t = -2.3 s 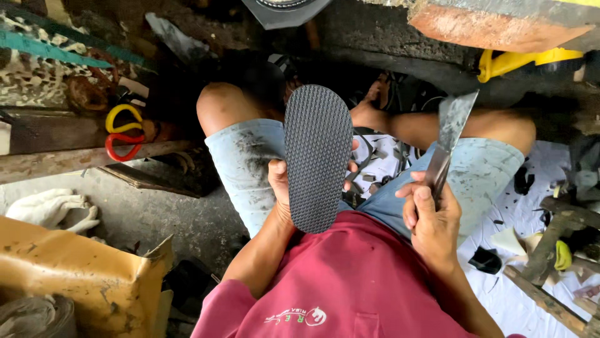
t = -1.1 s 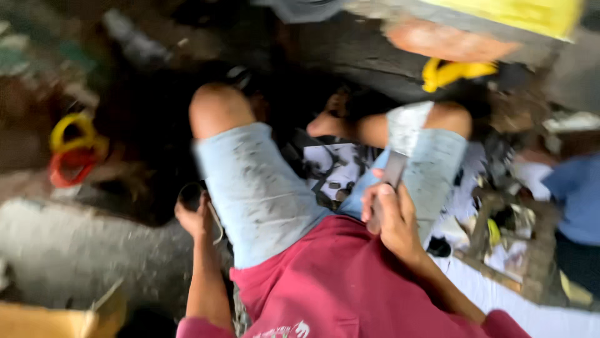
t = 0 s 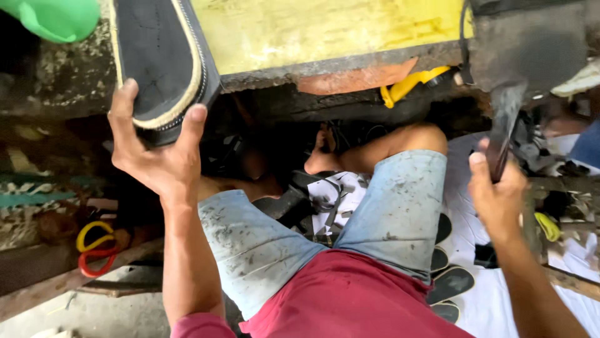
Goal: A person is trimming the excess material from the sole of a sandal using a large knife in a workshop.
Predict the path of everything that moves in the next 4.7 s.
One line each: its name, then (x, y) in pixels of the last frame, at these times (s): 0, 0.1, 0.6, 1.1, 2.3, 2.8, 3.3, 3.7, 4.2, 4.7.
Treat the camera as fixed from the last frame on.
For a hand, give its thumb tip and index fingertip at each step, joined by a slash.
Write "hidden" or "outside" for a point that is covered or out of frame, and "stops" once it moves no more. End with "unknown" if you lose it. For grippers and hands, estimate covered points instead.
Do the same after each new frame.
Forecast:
large wide-bladed knife: (502, 133) (463, 153) (415, 166) (400, 185) (561, 148) (409, 253) (400, 261) (395, 261) (395, 256) (400, 254)
black sandal sole with jute rim and cross mark: (156, 56) (164, 87) (304, 188) (329, 151) (331, 149) (342, 151) (345, 148) (346, 149) (347, 147) (354, 147)
left hand: (200, 113)/(135, 89) (193, 169)/(137, 133) (250, 199)/(231, 164) (334, 163)/(304, 146) (341, 177)/(325, 165) (351, 174)/(337, 163) (357, 171)/(340, 159) (359, 171)/(341, 158) (361, 170)/(341, 156) (362, 157)/(336, 147)
right hand: (480, 156)/(484, 157) (442, 167)/(432, 158) (373, 214)/(381, 196) (354, 217)/(370, 213) (557, 127)/(542, 132) (425, 286)/(416, 259) (420, 297)/(410, 270) (416, 296)/(407, 269) (415, 292)/(407, 266) (419, 291)/(411, 264)

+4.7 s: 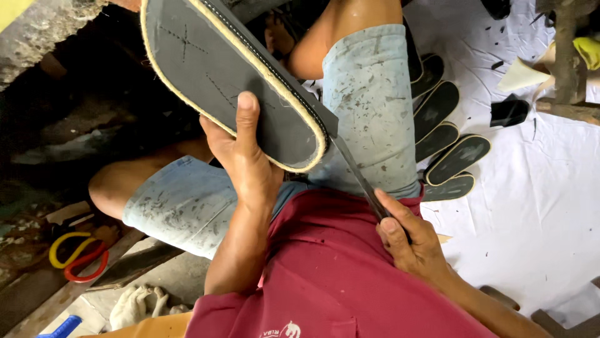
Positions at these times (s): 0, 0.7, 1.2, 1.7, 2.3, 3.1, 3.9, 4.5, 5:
large wide-bladed knife: (363, 182) (364, 185) (358, 181) (355, 176) (353, 173) (352, 177) (342, 170) (332, 160) (315, 143)
black sandal sole with jute rim and cross mark: (235, 79) (234, 79) (232, 77) (231, 76) (228, 75) (229, 81) (222, 80) stops
left hand: (240, 98)/(219, 84) (238, 96)/(217, 79) (239, 97)/(212, 82) (240, 98)/(213, 86) (238, 99)/(209, 81) (231, 94)/(208, 79) (228, 97)/(200, 78) stops
right hand: (387, 222)/(379, 189) (389, 224)/(380, 191) (383, 222)/(375, 188) (378, 215)/(370, 183) (377, 213)/(368, 181) (377, 212)/(368, 180) (365, 206)/(356, 176) (354, 194)/(346, 162) (337, 172)/(326, 140)

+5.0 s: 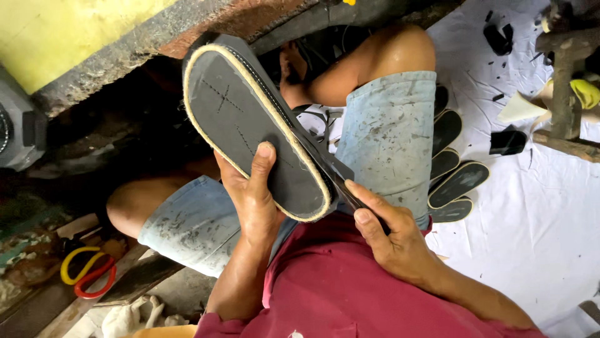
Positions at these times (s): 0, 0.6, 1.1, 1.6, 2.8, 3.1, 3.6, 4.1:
large wide-bladed knife: (339, 185) (342, 180) (336, 177) (330, 168) (315, 148) (324, 152) (321, 146) (316, 141)
left hand: (264, 146)/(233, 121) (261, 142)/(236, 119) (260, 143)/(231, 119) (259, 142)/(229, 117) (251, 142)/(191, 123) (252, 138)/(192, 119) stops
right hand: (360, 215)/(349, 182) (363, 211)/(353, 182) (356, 210)/(348, 179) (349, 199)/(340, 167) (338, 173)/(322, 148) (344, 179)/(334, 148) (337, 176)/(331, 146) (332, 169)/(325, 139)

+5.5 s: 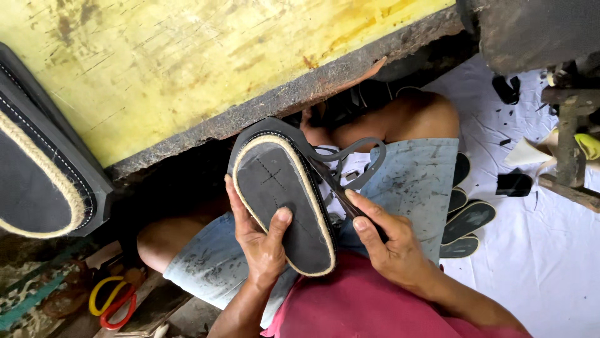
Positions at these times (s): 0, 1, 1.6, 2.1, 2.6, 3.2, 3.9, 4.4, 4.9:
large wide-bladed knife: (340, 194) (338, 183) (332, 172) (327, 170) (328, 218) (346, 219) (344, 213) (343, 208) (344, 204)
black sandal sole with jute rim and cross mark: (281, 197) (264, 206) (253, 212) (244, 214) (222, 225) (243, 196) (237, 196) (231, 195) (227, 196)
left hand: (284, 210)/(226, 179) (267, 220)/(214, 181) (254, 225)/(204, 180) (244, 229)/(197, 180) (255, 286)/(217, 244) (256, 203)/(259, 180) (254, 203)/(251, 189) (251, 206)/(249, 208) (248, 206)/(246, 193)
right hand: (358, 223)/(349, 193) (367, 211)/(353, 184) (370, 200)/(348, 171) (369, 191)/(341, 165) (350, 250)/(335, 215) (357, 246)/(352, 212) (360, 248)/(353, 215) (364, 245)/(355, 212) (369, 237)/(355, 206)

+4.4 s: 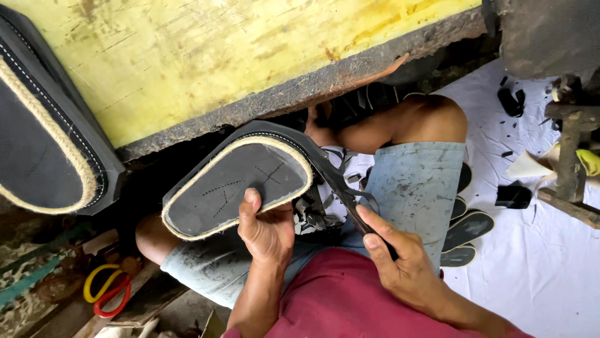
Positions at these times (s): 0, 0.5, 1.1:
large wide-bladed knife: (350, 203) (351, 198) (349, 190)
left hand: (257, 196)/(255, 198) (254, 196)/(253, 183) (251, 198)/(249, 177)
right hand: (369, 241)/(361, 208) (375, 233)/(362, 202) (379, 221)/(363, 192)

